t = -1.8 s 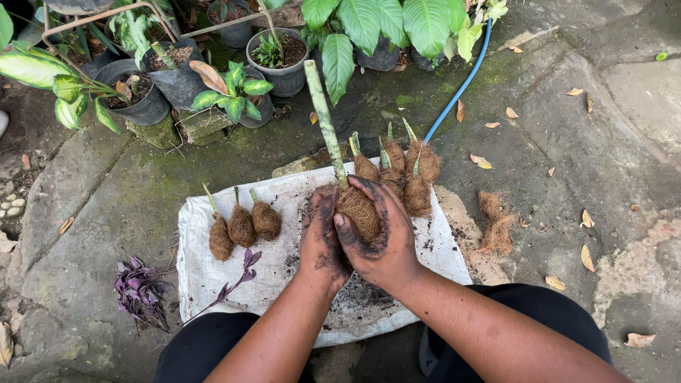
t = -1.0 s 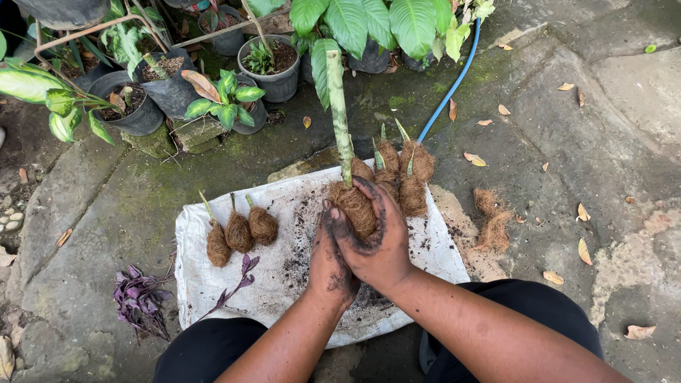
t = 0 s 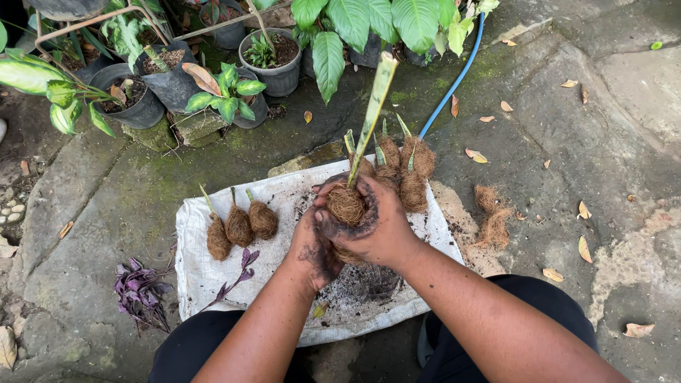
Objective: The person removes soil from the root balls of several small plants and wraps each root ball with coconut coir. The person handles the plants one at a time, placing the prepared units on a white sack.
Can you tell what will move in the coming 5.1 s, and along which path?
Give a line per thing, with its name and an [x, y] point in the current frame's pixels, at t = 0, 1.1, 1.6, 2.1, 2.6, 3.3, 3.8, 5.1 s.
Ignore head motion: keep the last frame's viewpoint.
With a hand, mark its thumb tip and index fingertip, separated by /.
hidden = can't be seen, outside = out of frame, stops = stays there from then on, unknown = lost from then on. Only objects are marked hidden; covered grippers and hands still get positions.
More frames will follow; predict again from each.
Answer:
coir-wrapped plant with long blunt-cut leaf: [346, 206] [352, 212] [355, 205] [358, 206] [364, 206] [358, 207] [358, 204] [350, 203]
left hand: [323, 196]/[350, 189] [332, 191]/[360, 188] [328, 193]/[353, 192] [327, 197]/[353, 196] [329, 197]/[346, 184] [299, 221]/[324, 210] [326, 197]/[355, 189] [327, 197]/[353, 190]
right hand: [329, 230]/[346, 174] [330, 231]/[336, 194] [334, 223]/[348, 185] [331, 220]/[342, 188] [334, 216]/[350, 187] [330, 213]/[345, 190] [329, 221]/[349, 186] [328, 226]/[333, 193]

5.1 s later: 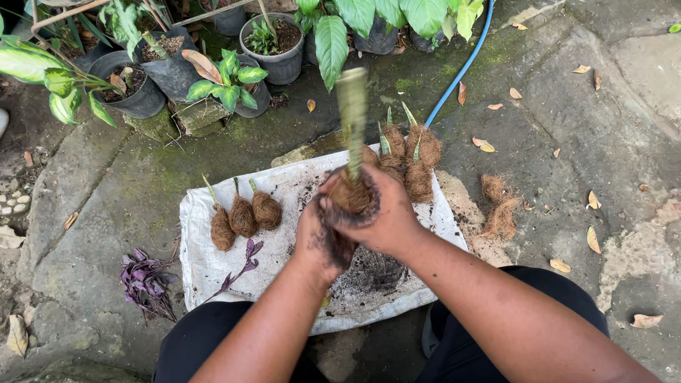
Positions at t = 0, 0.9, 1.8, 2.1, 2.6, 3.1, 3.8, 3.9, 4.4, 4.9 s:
coir-wrapped plant with long blunt-cut leaf: [350, 194] [350, 190] [349, 170] [341, 174] [349, 168] [346, 175] [345, 172] [345, 170] [341, 176] [331, 186]
left hand: [326, 188]/[353, 181] [319, 190]/[344, 176] [306, 166]/[340, 150] [315, 175]/[343, 177] [311, 174]/[342, 157] [314, 179]/[335, 170] [318, 180]/[344, 168] [313, 176]/[336, 157] [316, 178]/[343, 169] [319, 189]/[349, 185]
right hand: [327, 218]/[332, 184] [328, 212]/[343, 174] [318, 182]/[332, 161] [327, 202]/[353, 148] [322, 189]/[338, 153] [317, 193]/[332, 163] [323, 193]/[327, 163] [321, 183]/[330, 163] [321, 203]/[333, 164] [318, 215]/[320, 185]

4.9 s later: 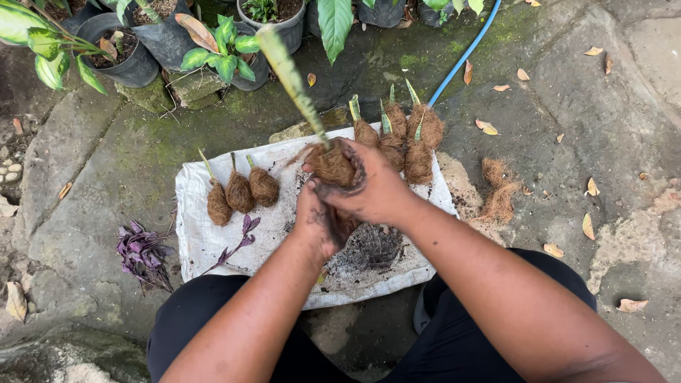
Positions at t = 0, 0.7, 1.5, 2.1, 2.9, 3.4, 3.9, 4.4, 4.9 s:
coir-wrapped plant with long blunt-cut leaf: [333, 166] [352, 162] [358, 165] [351, 163] [346, 174] [347, 183] [348, 187] [319, 176] [289, 182]
left hand: [321, 169]/[351, 166] [323, 171]/[353, 159] [330, 168]/[353, 165] [318, 155]/[346, 140] [320, 159]/[354, 155] [320, 156]/[352, 151] [320, 157]/[359, 149] [299, 164]/[316, 163] [260, 178]/[293, 175]
right hand: [319, 197]/[322, 165] [335, 186]/[350, 144] [340, 183]/[349, 150] [323, 174]/[336, 149] [330, 192]/[337, 151] [338, 176]/[356, 114] [341, 164]/[344, 157] [317, 190]/[340, 149] [300, 179]/[332, 144]

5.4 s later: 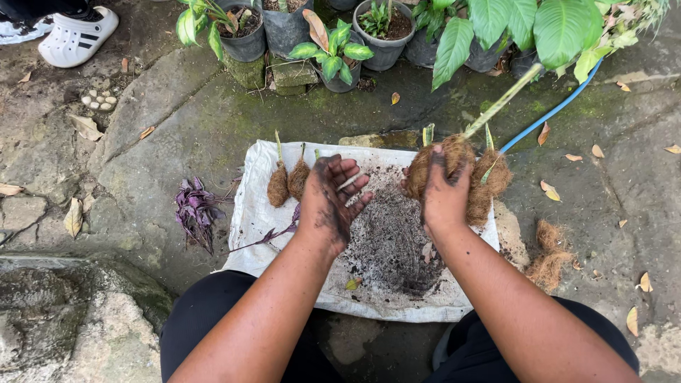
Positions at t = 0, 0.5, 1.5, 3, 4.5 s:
coir-wrapped plant with long blunt-cut leaf: [438, 167] [323, 219] hidden [325, 212] [325, 212]
coir-wrapped plant with pointed striped leaf: [478, 205] [478, 205] [478, 205] [452, 205] [443, 241]
left hand: [325, 159]/[350, 163] [253, 103]/[283, 105] [313, 118]/[337, 123] [437, 163]/[448, 174] [467, 262]/[463, 207]
right hand: [438, 159]/[466, 163] [315, 219]/[328, 212] [353, 210]/[364, 207] [492, 188]/[470, 174] [511, 213]/[510, 190]

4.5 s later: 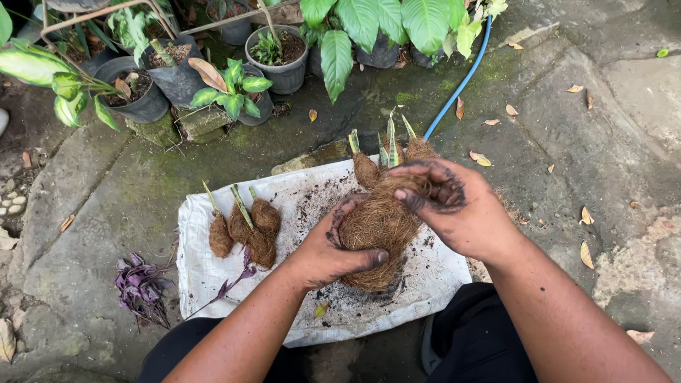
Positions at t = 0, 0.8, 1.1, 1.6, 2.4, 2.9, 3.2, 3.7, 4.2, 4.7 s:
coir-wrapped plant with pointed striped leaf: [376, 236] [361, 209] [358, 204] [347, 204] [360, 207] [357, 209] [359, 207] [356, 205] [365, 204] [369, 206]
left hand: [381, 255]/[372, 201] [389, 238]/[360, 185] [380, 226]/[344, 180] [367, 220]/[337, 180] [377, 225]/[344, 179] [367, 216]/[353, 181] [375, 224]/[354, 183] [376, 215]/[349, 186] [386, 221]/[347, 186] [392, 251]/[349, 184]
right hand: [402, 198]/[397, 176] [389, 246]/[386, 205] [381, 236]/[382, 203] [368, 263]/[361, 236] [396, 222]/[401, 157] [447, 166]/[426, 153] [478, 194]/[419, 141] [410, 181]/[407, 165] [400, 209]/[399, 167] [361, 253]/[392, 165]

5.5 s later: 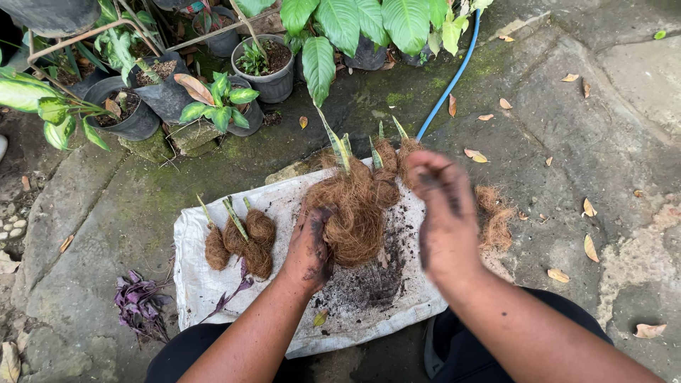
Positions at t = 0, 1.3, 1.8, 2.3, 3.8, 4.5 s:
coir-wrapped plant with pointed striped leaf: [350, 218] [359, 211] [351, 220] [346, 226] [360, 232] [362, 235]
left hand: [312, 205]/[319, 191] [306, 208]/[337, 196] [311, 212]/[344, 214] [310, 204]/[349, 200] [338, 225]/[370, 210] [356, 225]/[372, 224]
right hand: [422, 173]/[412, 159] [343, 208]/[357, 184] [336, 240]/[348, 191] [331, 247]/[337, 192] [431, 149]/[421, 145] [357, 222]/[351, 199]

